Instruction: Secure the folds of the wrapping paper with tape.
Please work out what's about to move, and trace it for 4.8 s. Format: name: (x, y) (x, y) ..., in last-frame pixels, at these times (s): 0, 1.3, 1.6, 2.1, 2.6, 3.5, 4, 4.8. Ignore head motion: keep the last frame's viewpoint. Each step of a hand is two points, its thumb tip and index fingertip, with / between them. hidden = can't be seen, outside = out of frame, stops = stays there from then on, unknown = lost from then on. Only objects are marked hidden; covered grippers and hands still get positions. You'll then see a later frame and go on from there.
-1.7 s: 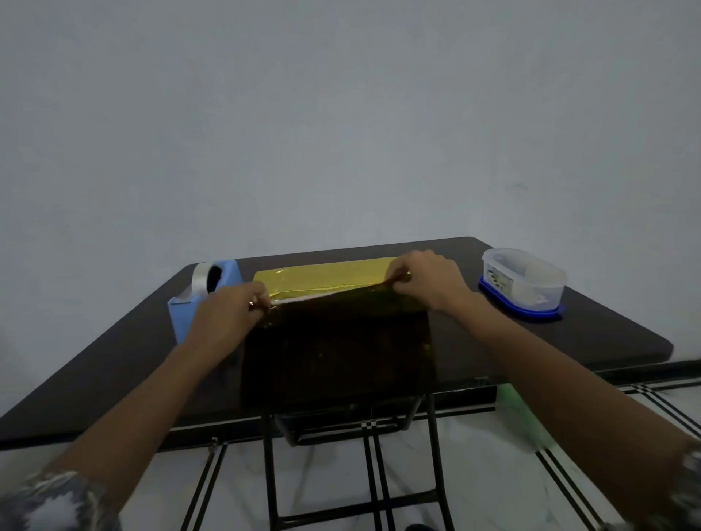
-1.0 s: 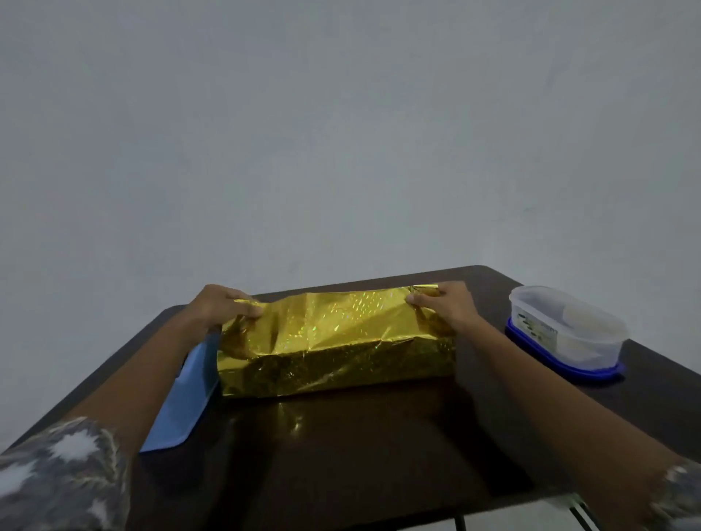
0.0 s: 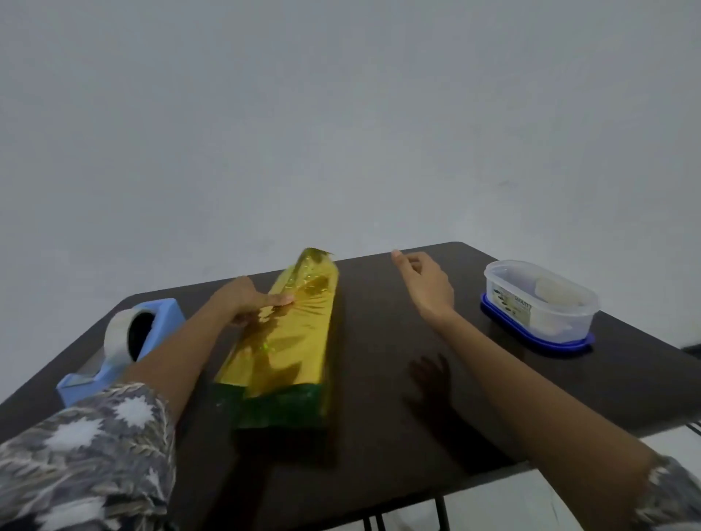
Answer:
box wrapped in gold foil paper: (288, 339) (313, 340) (311, 340) (311, 342) (311, 343) (321, 341) stops
left hand: (293, 297)/(261, 314) (300, 353)/(295, 312) (297, 362)/(292, 310) (288, 365)/(288, 312) (252, 337)/(233, 295) (190, 319)/(193, 321) (287, 351)/(295, 315) (293, 366)/(285, 305)
right hand: (397, 248)/(401, 261) (308, 355)/(308, 296) (309, 354)/(310, 289) (308, 355)/(310, 292) (311, 356)/(310, 304) (322, 355)/(320, 303) stops

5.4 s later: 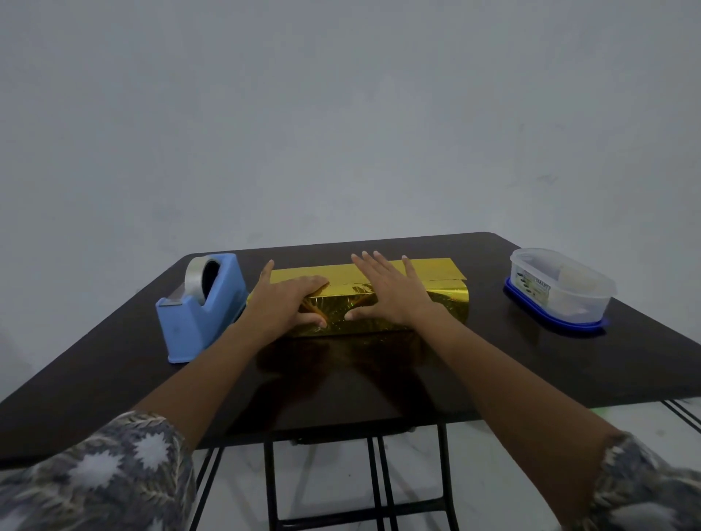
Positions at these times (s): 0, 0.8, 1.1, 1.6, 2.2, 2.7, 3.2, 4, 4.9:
strip of clear tape: hidden hidden hidden hidden hidden (182, 276) (180, 286) (167, 307) (178, 319)
left hand: (328, 317)/(328, 272) (338, 314)/(332, 270) (321, 287)/(303, 249) (193, 287)/(184, 298) (189, 282)/(192, 290) (178, 283)/(173, 286) (175, 290)/(174, 291) (165, 309)/(160, 313) (186, 309)/(169, 327)
right hand: (344, 311)/(354, 251) (342, 308)/(351, 260) (342, 308)/(348, 267) stops

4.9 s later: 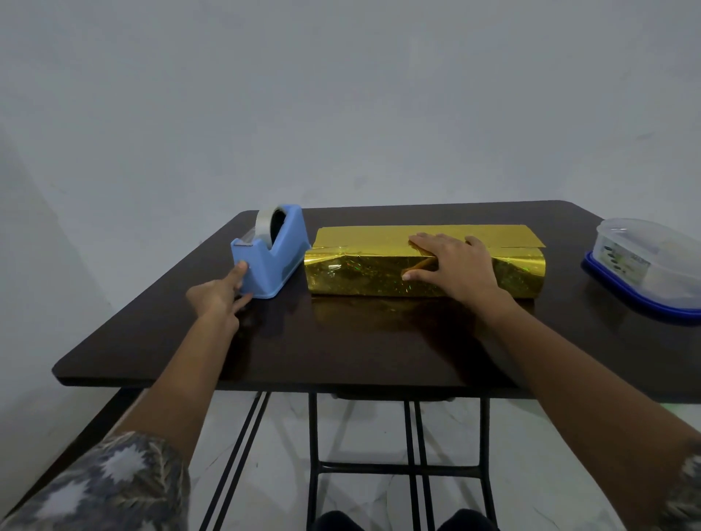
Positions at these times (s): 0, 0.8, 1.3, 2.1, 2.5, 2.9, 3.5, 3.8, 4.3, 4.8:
strip of clear tape: (241, 269) (393, 213) (416, 228) (442, 247) (441, 250) (440, 251) (434, 252) (429, 251) (422, 249) hidden
left hand: (249, 260)/(234, 276) (403, 202)/(389, 218) (421, 221)/(400, 239) (444, 246)/(419, 245) (444, 251)/(416, 249) (444, 248)/(407, 248) (431, 246)/(394, 244) (409, 250)/(377, 243) (405, 244)/(385, 244) (340, 184)/(324, 208)
right hand: (401, 271)/(411, 230) (402, 271)/(411, 230) (442, 269)/(449, 234) (441, 272)/(449, 235) (441, 270)/(448, 235) (442, 272)/(449, 235) (443, 271)/(449, 236) (442, 272)/(449, 237) (441, 271)/(443, 237) (444, 266)/(454, 226)

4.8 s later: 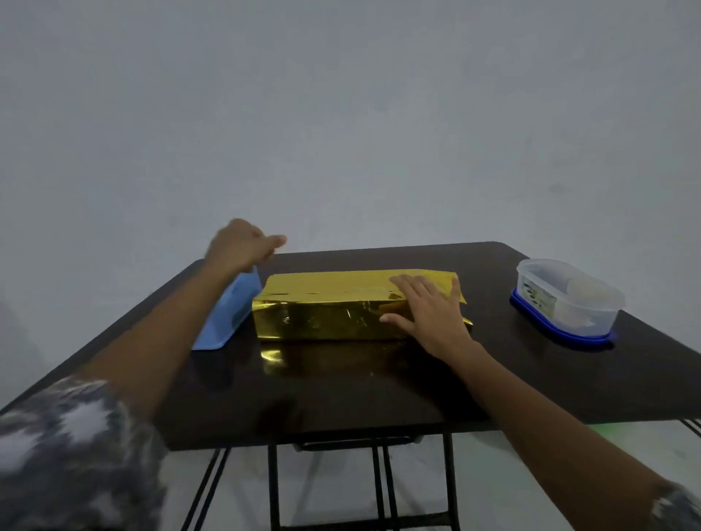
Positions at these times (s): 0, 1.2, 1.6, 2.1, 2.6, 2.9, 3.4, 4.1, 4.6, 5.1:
strip of clear tape: hidden hidden (186, 275) (182, 297) (180, 301) (190, 318) (323, 276) (340, 289) (341, 293) (341, 295)
left hand: (283, 236)/(269, 259) (206, 279)/(197, 291) (179, 278)/(176, 282) (180, 301)/(179, 307) (180, 298)/(190, 323) (196, 308)/(194, 328) (324, 273)/(297, 295) (339, 286)/(311, 288) (340, 292)/(311, 290) (342, 293)/(310, 292)
right hand: (381, 310)/(392, 271) (194, 304)/(212, 291) (193, 300)/(209, 291) (193, 301)/(210, 293) (197, 305)/(212, 290) (198, 305)/(213, 291) (344, 266)/(351, 268) (363, 282)/(371, 278) stops

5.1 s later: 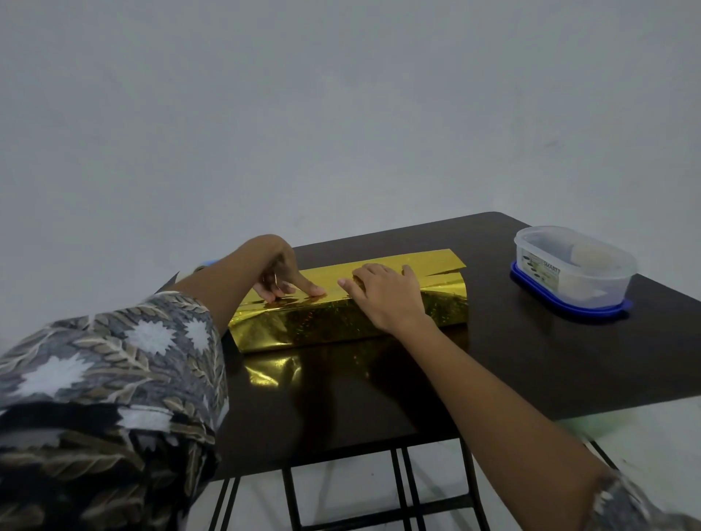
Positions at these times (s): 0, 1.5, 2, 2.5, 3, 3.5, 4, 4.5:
strip of clear tape: (323, 292) (310, 294) (299, 297) hidden hidden hidden hidden hidden
strip of clear tape: hidden hidden hidden hidden hidden (144, 317) (149, 332) (247, 280)
left hand: (324, 291)/(289, 293) (314, 287)/(282, 290) (289, 291)/(253, 301) (231, 262)/(200, 277) (179, 300)/(166, 309) (152, 321)/(149, 323) (166, 324)/(163, 345) (245, 277)/(258, 299)
right hand: (342, 277)/(355, 270) (343, 278)/(355, 273) (343, 277)/(355, 273) (343, 278)/(355, 275) (159, 338)/(178, 315) (167, 327)/(191, 303) (174, 335)/(191, 304) (430, 257)/(471, 263)

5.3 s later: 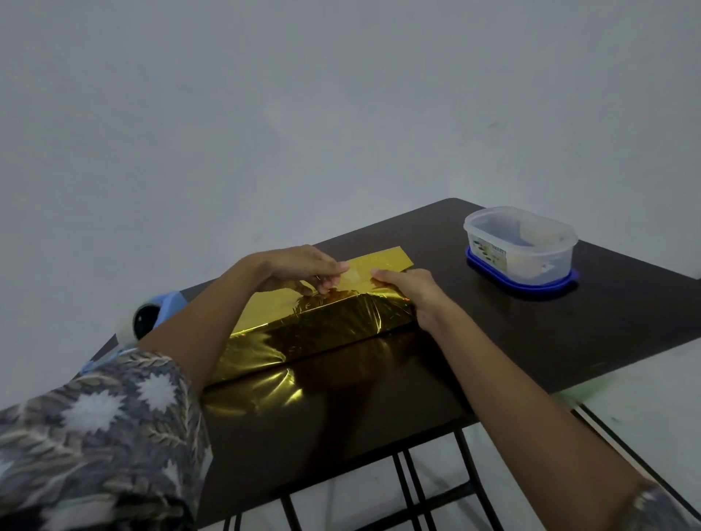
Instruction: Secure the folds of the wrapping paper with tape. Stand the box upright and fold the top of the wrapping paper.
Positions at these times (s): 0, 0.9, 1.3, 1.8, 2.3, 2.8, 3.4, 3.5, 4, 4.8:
box wrapped in gold foil paper: (307, 317) (313, 315) (318, 313) (311, 315) (304, 318) (296, 316) (296, 318) (299, 317) (299, 318) (299, 364)
strip of clear tape: (350, 274) (362, 283) (362, 285) (353, 286) (349, 289) hidden hidden hidden hidden hidden
left hand: (350, 266)/(335, 286) (356, 282)/(338, 289) (360, 282)/(335, 288) (342, 287)/(308, 297) (323, 298)/(311, 302) (313, 325)/(305, 289) (247, 342)/(251, 312) (252, 340)/(250, 311) (252, 345)/(250, 310) (235, 305)/(239, 325)
right hand: (371, 273)/(386, 281) (367, 271)/(380, 280) (368, 271)/(381, 281) (365, 275)/(382, 282) (366, 276)/(385, 286) (314, 295)/(310, 275) (310, 306)/(313, 292) (310, 309)/(311, 293) (308, 309)/(320, 297) (340, 287)/(353, 291)

